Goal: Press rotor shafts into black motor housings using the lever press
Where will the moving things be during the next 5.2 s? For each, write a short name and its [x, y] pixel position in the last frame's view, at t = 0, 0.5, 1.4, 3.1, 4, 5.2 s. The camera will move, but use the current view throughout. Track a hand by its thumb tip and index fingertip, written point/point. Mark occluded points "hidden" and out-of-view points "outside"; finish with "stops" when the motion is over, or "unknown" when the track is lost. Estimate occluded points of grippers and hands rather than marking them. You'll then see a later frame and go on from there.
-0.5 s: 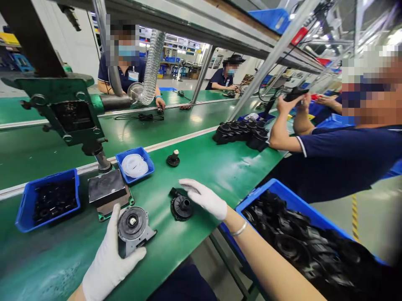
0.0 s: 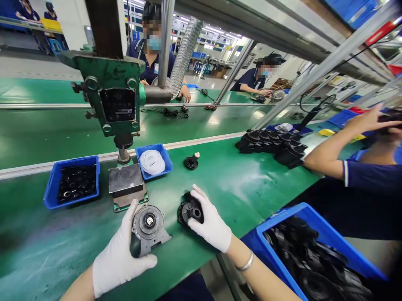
black pump cover with spout: [190, 212] [179, 209] [133, 228] [107, 168] [119, 170] hidden
black motor housing: [150, 227] [139, 230] [110, 250] [62, 228] [103, 210] hidden
press lever with red knob: [166, 38] [166, 38] hidden outside [267, 37] outside
left hand: [147, 251]/[133, 201] [149, 261]/[140, 202] [149, 264]/[144, 202] [126, 189]/[117, 151] [131, 183]/[120, 148] unknown
right hand: [189, 218]/[192, 193] [178, 204]/[173, 195] [139, 224]/[138, 204] unknown

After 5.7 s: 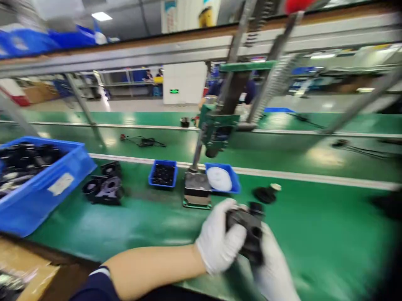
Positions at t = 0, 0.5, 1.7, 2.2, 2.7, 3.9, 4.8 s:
black pump cover with spout: hidden [235, 222] outside outside outside stops
black motor housing: hidden [227, 254] [359, 223] outside outside stops
rotor shaft with black impeller: [266, 194] [266, 194] [266, 194] [266, 194] [269, 204] [206, 214] [209, 223]

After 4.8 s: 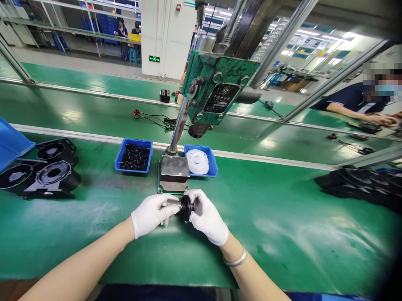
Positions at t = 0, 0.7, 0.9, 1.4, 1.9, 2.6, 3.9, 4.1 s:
rotor shaft with black impeller: [183, 207] [182, 210] [184, 209] [176, 218] [182, 202] [183, 200] [196, 193] [195, 194]
left hand: [179, 207]/[179, 203] [178, 207]/[178, 207] [178, 206]/[179, 206] [166, 215]/[161, 217] [147, 148]/[148, 144] [153, 148]/[149, 144] [192, 184]/[190, 178] [191, 187]/[188, 178]
right hand: [184, 213]/[191, 204] [182, 214]/[190, 205] [182, 214]/[191, 204] [186, 229]/[186, 223] [192, 212]/[194, 204] [195, 211]/[195, 202] [215, 208]/[221, 199] [216, 210]/[221, 200]

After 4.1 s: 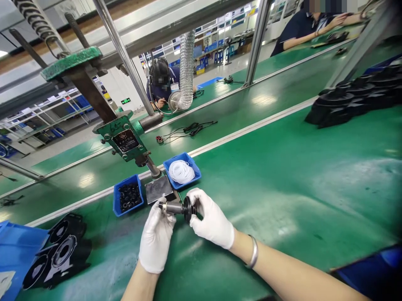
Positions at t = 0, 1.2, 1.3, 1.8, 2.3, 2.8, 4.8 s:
rotor shaft with black impeller: [182, 208] [208, 181] [210, 179] [210, 179] [197, 195] [185, 207] hidden
small black rubber cap: [161, 205] hidden hidden [212, 222] [173, 208] [165, 208] hidden
left hand: [159, 209]/[160, 200] [219, 214]/[214, 208] [220, 214]/[214, 208] [212, 221]/[209, 215] [172, 205]/[173, 204] [163, 206]/[162, 203] unknown
right hand: [194, 218]/[192, 207] [212, 192]/[218, 182] [214, 190]/[220, 181] [213, 189]/[220, 180] [205, 200]/[207, 189] [197, 214]/[194, 204] [191, 209]/[193, 195]

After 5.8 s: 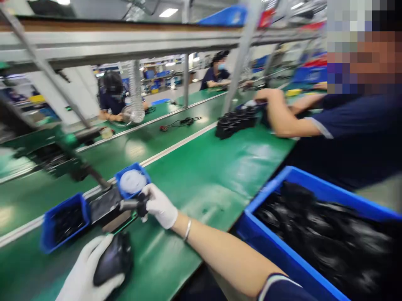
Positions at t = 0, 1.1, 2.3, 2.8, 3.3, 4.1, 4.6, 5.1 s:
rotor shaft with black impeller: hidden [130, 237] [128, 252] [140, 243] [138, 246] [137, 232] [147, 229] [173, 206]
black motor housing: [114, 259] [72, 289] [116, 268] [131, 254] [130, 258] [132, 245] [146, 239] [161, 216]
left hand: [117, 269]/[113, 239] [55, 267]/[73, 252] [116, 227]/[133, 226] [146, 293]/[124, 217] [143, 279]/[121, 216] [156, 263]/[119, 219] [131, 249]/[121, 217] [134, 252]/[125, 217]
right hand: [140, 208]/[144, 195] [130, 241]/[144, 227] [131, 254]/[121, 246] [139, 260]/[135, 228] [139, 267]/[129, 226] [150, 260]/[137, 240] [144, 270]/[140, 249] [162, 235]/[152, 223]

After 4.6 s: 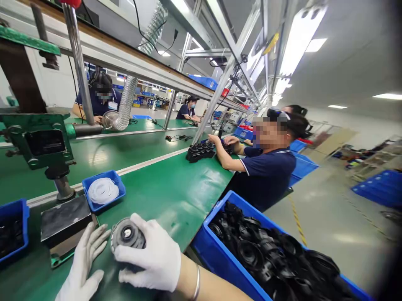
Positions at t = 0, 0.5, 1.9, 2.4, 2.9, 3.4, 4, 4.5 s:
rotor shaft with black impeller: [128, 234] [153, 212] [118, 244] [119, 242] [120, 242] [120, 241] [114, 240] [114, 240]
black motor housing: [128, 242] [144, 220] [116, 254] [118, 252] [118, 252] [119, 252] [115, 252] [115, 252]
white sealing ring: hidden hidden hidden hidden hidden [105, 178] [106, 176] [112, 237]
left hand: [100, 260]/[91, 225] [102, 265]/[97, 224] [118, 275]/[103, 225] [122, 261]/[102, 226] unknown
right hand: [119, 279]/[118, 255] [139, 241]/[132, 228] [154, 211]/[145, 224] [173, 225]/[166, 251] [195, 212]/[189, 214] [104, 178]/[107, 179] [109, 184]/[109, 185] [124, 230]/[119, 236]

